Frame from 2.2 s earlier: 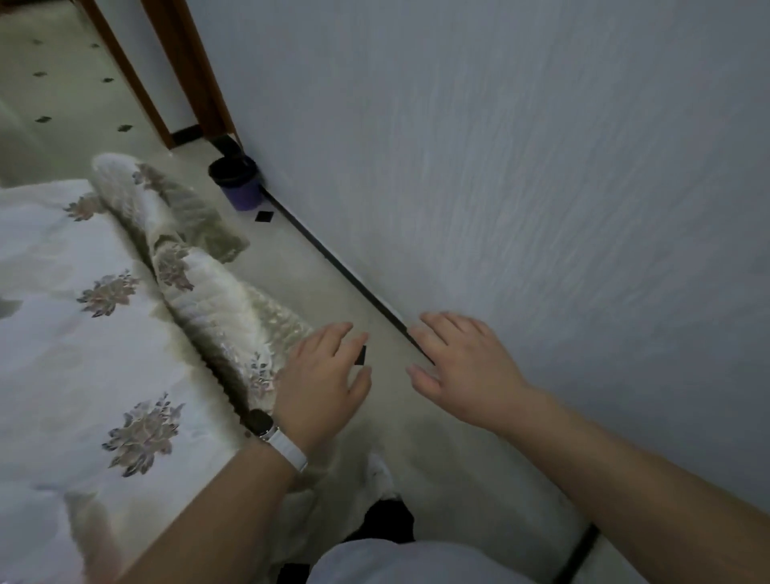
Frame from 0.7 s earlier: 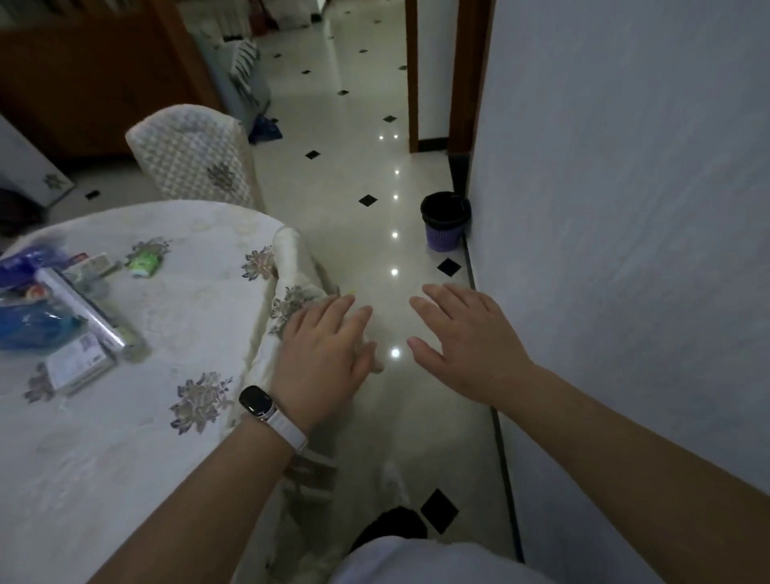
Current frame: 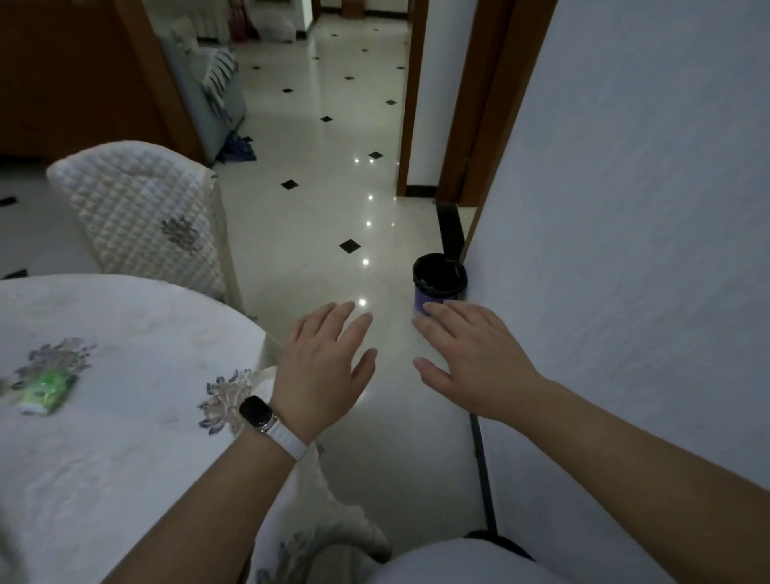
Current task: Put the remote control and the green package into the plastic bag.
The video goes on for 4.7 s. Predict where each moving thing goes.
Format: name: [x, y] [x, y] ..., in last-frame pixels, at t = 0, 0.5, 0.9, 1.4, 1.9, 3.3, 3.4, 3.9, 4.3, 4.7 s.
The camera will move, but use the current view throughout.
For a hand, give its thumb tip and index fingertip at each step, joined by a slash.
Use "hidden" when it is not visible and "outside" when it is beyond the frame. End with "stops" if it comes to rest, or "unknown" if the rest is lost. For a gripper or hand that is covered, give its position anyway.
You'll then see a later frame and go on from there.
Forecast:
white remote control: outside outside outside outside outside outside outside outside [104, 333] [294, 315]
small green package: [46, 390] [46, 390] [46, 390] [46, 390] [46, 390] [46, 381] [34, 378] [39, 374] [198, 351] [398, 317]
left hand: [367, 349]/[360, 318] [337, 253]/[325, 236] [304, 197]/[287, 190] [200, 221]/[180, 217] [94, 291]/[63, 303] [36, 379]/[16, 398] [28, 381]/[8, 384] [30, 377]/[27, 384] [201, 352]/[187, 368] [409, 320]/[413, 313]
right hand: [421, 358]/[423, 321] [378, 228]/[374, 213] [346, 180]/[336, 171] [238, 182]/[224, 177] [121, 231]/[105, 234] outside outside outside [133, 326]/[105, 329] [313, 306]/[288, 310]

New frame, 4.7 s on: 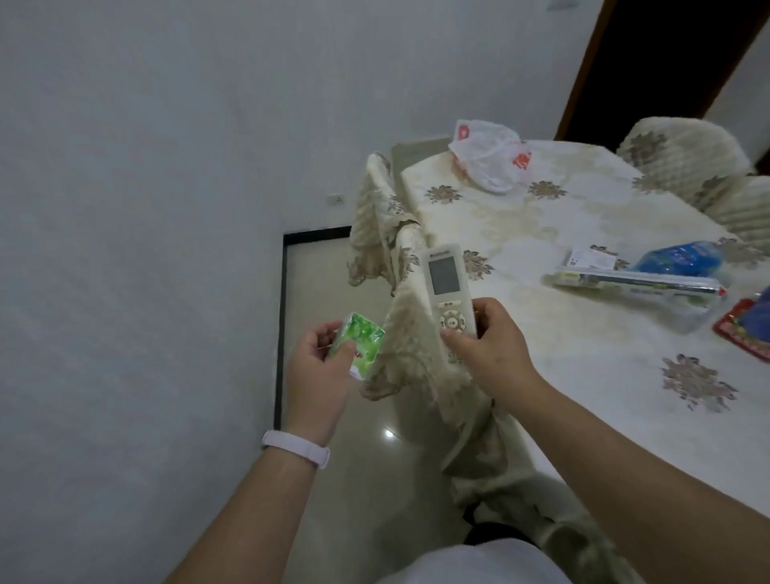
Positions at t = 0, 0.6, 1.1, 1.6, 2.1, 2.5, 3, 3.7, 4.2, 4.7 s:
white remote control: [450, 302] [359, 256] [367, 180] [352, 152] [343, 107] [357, 101] [374, 72] [422, 66] [473, 98] [482, 125]
small green package: [361, 343] [294, 300] [317, 204] [317, 166] [322, 116] [331, 105] [353, 80] [413, 73] [470, 89] [498, 116]
left hand: [350, 340]/[346, 325] [285, 297]/[279, 281] [311, 200]/[311, 187] [311, 161]/[311, 152] [318, 113]/[317, 103] [327, 102]/[327, 92] [350, 76]/[351, 69] [413, 71]/[414, 65] [472, 86]/[474, 81] [502, 112]/[505, 110]
right hand: [443, 327]/[459, 310] [353, 274]/[362, 259] [361, 191]/[370, 182] [348, 160]/[356, 155] [340, 118]/[346, 111] [353, 110]/[360, 103] [372, 80]/[377, 75] [416, 69]/[425, 68] [469, 98]/[472, 100] [481, 123]/[480, 127]

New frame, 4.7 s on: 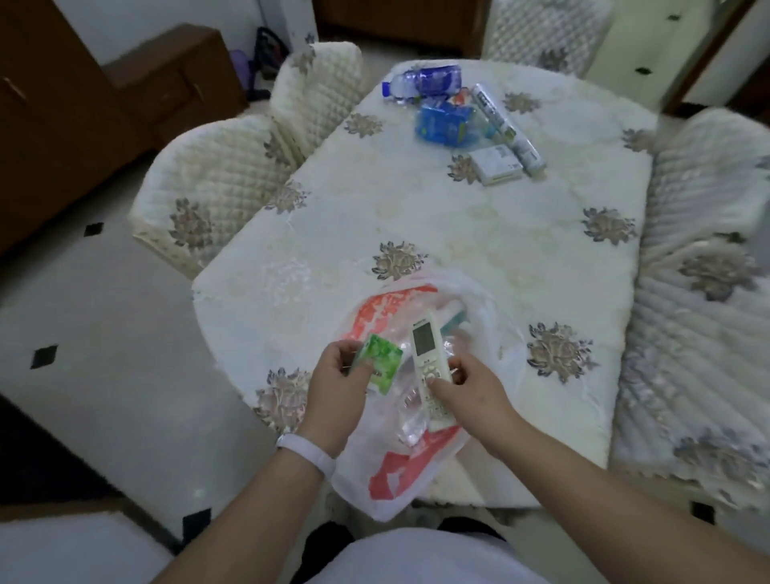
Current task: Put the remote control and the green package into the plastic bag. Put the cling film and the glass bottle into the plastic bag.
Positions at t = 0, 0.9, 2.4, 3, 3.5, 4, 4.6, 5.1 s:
white remote control: [432, 370] [410, 348] hidden hidden hidden hidden hidden hidden
small green package: [378, 361] [387, 342] hidden hidden hidden hidden hidden hidden
left hand: [366, 356]/[366, 348] [376, 357]/[388, 323] outside outside outside outside outside outside
right hand: [431, 377]/[437, 371] [406, 352]/[416, 358] outside outside outside outside outside outside

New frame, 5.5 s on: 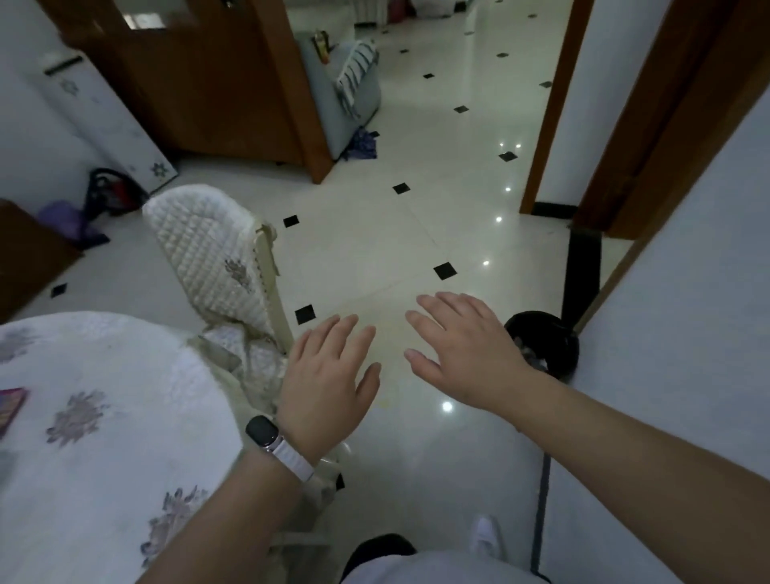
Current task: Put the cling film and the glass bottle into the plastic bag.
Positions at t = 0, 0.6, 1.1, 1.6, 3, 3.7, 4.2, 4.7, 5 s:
left hand: [370, 364]/[363, 331] [211, 306]/[200, 289] [58, 387]/[35, 381] outside outside outside outside outside unknown
right hand: [413, 347]/[419, 316] [232, 279]/[236, 258] [90, 336]/[91, 323] outside outside outside outside outside unknown

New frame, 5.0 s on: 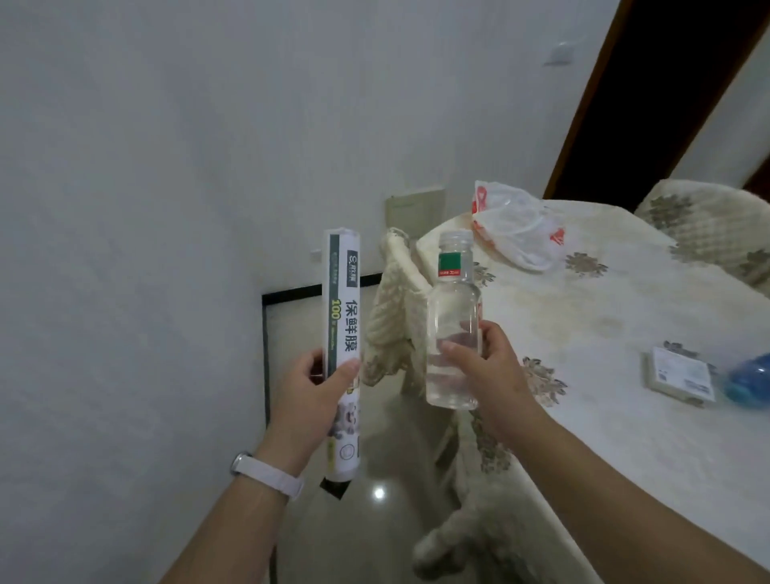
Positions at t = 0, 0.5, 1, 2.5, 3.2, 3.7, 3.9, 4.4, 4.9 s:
roll of cling film: [343, 354] [258, 282] [282, 179] [432, 127] [539, 140] [542, 189] [535, 195] [524, 209] [520, 206]
clear glass bottle with red and green label: [454, 324] [344, 261] [342, 170] [460, 150] [519, 182] [512, 203] [506, 205] [496, 217] [486, 231]
left hand: [355, 359]/[350, 353] [266, 289]/[263, 287] [287, 184]/[285, 182] [427, 128]/[431, 127] [522, 141]/[528, 140] [532, 180]/[540, 183] [528, 186]/[533, 189] [518, 199]/[520, 206] [515, 196]/[520, 204]
right hand: [441, 344]/[455, 328] [333, 275]/[345, 267] [331, 175]/[341, 178] [449, 147]/[458, 149] [507, 168]/[518, 182] [508, 189]/[507, 200] [506, 192]/[501, 201] [501, 204]/[489, 212] [492, 216]/[477, 227]

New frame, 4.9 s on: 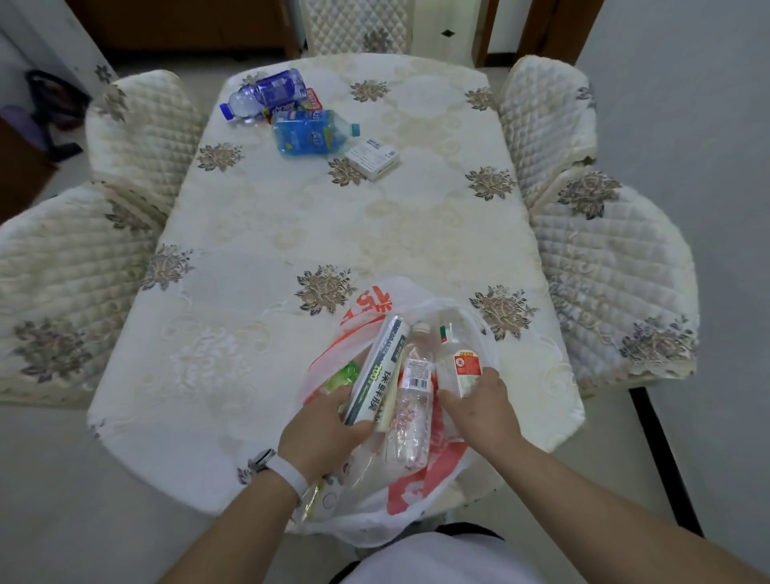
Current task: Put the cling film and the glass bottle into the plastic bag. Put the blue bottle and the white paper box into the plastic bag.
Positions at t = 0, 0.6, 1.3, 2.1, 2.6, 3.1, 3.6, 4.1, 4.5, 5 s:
roll of cling film: [359, 412] [360, 394] [351, 398] [348, 381] [348, 381] [348, 381] hidden hidden hidden hidden
clear glass bottle with red and green label: [460, 371] [442, 347] [461, 368] [455, 378] [455, 378] [455, 378] [455, 378] hidden hidden hidden
left hand: [371, 421]/[371, 396] [369, 383]/[372, 377] [369, 383]/[357, 367] [383, 414]/[373, 375] [490, 459]/[496, 406] outside outside outside outside [699, 102]/[684, 87]
right hand: [441, 390]/[477, 378] [427, 367]/[454, 353] [441, 388]/[479, 374] [461, 421]/[484, 404] [551, 488]/[577, 456] outside outside outside outside [734, 89]/[728, 74]

